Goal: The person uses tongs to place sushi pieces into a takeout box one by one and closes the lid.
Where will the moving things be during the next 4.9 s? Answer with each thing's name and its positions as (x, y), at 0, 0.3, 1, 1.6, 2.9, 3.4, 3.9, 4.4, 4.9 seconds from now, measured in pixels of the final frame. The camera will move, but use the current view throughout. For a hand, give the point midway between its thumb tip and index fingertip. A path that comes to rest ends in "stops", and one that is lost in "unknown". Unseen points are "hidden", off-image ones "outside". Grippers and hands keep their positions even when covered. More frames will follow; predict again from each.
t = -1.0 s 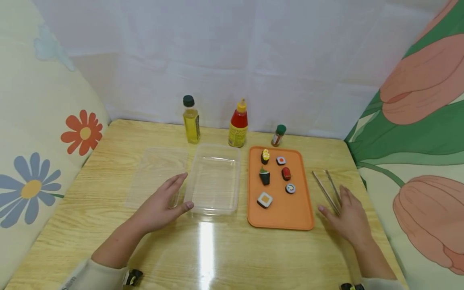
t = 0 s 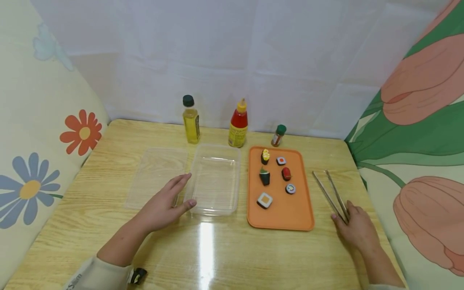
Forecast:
metal tongs: (333, 197) (332, 198) (334, 196) (334, 196) (314, 198) (303, 211) (297, 213) stops
right hand: (324, 206) (326, 207) (330, 202) (329, 205) (311, 210) (301, 222) (296, 224) stops

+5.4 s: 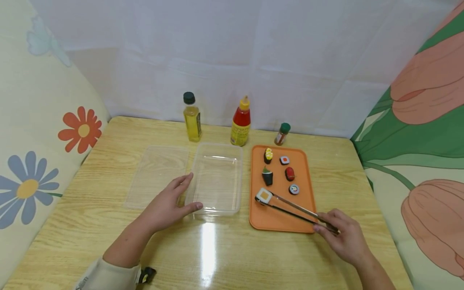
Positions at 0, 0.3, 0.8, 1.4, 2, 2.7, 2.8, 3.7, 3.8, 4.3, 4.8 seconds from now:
metal tongs: (299, 213) (298, 208) (292, 200) (279, 193) (264, 183) (251, 170) (250, 169) (238, 160) (238, 160) (236, 159) (234, 159)
square sushi roll with orange center: (264, 197) (261, 191) (254, 187) (241, 183) (229, 176) (219, 165) (217, 164) (209, 159) stops
right hand: (299, 222) (299, 216) (294, 208) (282, 201) (267, 191) (253, 177) (251, 175) (239, 162) (238, 161) (234, 158) (231, 158)

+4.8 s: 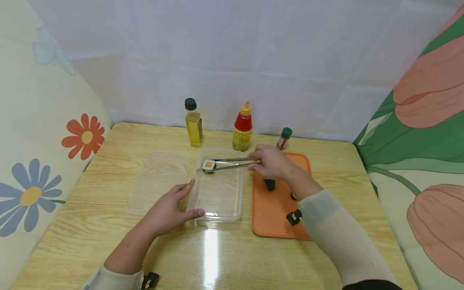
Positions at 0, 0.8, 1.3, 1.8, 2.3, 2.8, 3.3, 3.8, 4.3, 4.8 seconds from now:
metal tongs: (236, 164) (243, 162) (255, 165) (268, 167) (281, 173) (292, 179) (301, 186) (303, 192) stops
right hand: (233, 163) (240, 163) (255, 169) (268, 172) (280, 180) (290, 186) (298, 194) (301, 199) stops

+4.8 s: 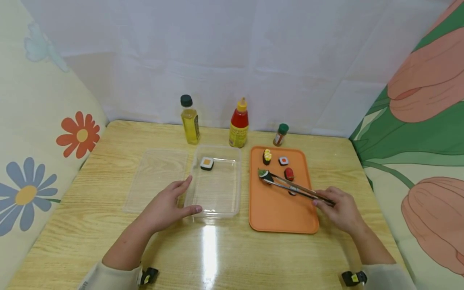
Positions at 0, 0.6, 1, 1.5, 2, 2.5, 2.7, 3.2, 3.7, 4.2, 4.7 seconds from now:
metal tongs: (299, 189) (299, 184) (298, 182) (291, 178) (280, 177) (269, 178) (262, 178) (254, 176) (245, 174) (239, 174) (235, 173)
cone sushi with green topping: (265, 176) (264, 171) (262, 169) (252, 166) (238, 167) (228, 170) (224, 171) (217, 171) (210, 172) (207, 174) (205, 176)
right hand: (297, 197) (299, 193) (298, 190) (292, 186) (281, 185) (271, 184) (265, 184) (255, 180) (248, 177) (239, 174) (234, 173)

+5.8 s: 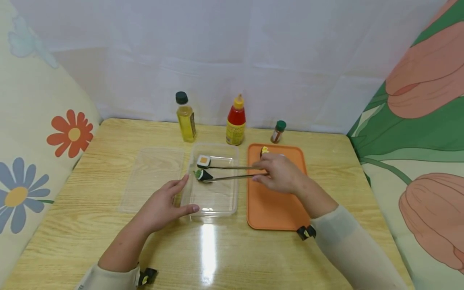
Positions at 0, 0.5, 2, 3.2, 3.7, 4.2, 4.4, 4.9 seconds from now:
metal tongs: (238, 172) (248, 172) (279, 172) (291, 170) (288, 170) (286, 171) stops
right hand: (236, 173) (245, 174) (276, 180) (286, 179) (282, 178) stops

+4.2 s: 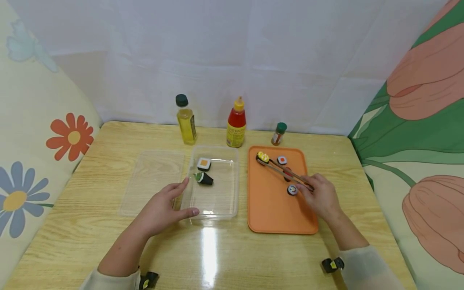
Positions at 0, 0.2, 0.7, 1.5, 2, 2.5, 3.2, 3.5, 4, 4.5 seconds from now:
metal tongs: (287, 173) (286, 173) (286, 175) (283, 175) (278, 176) (263, 180) (246, 188) (240, 191) (232, 193) (228, 195)
sushi with yellow corn topping: (262, 158) (262, 159) (259, 159) (252, 159) (246, 161) (231, 167) (212, 180) (207, 186) (200, 191) (197, 196)
right hand: (283, 181) (282, 182) (283, 182) (282, 184) (278, 185) (265, 188) (249, 194) (242, 196) (234, 196) (228, 195)

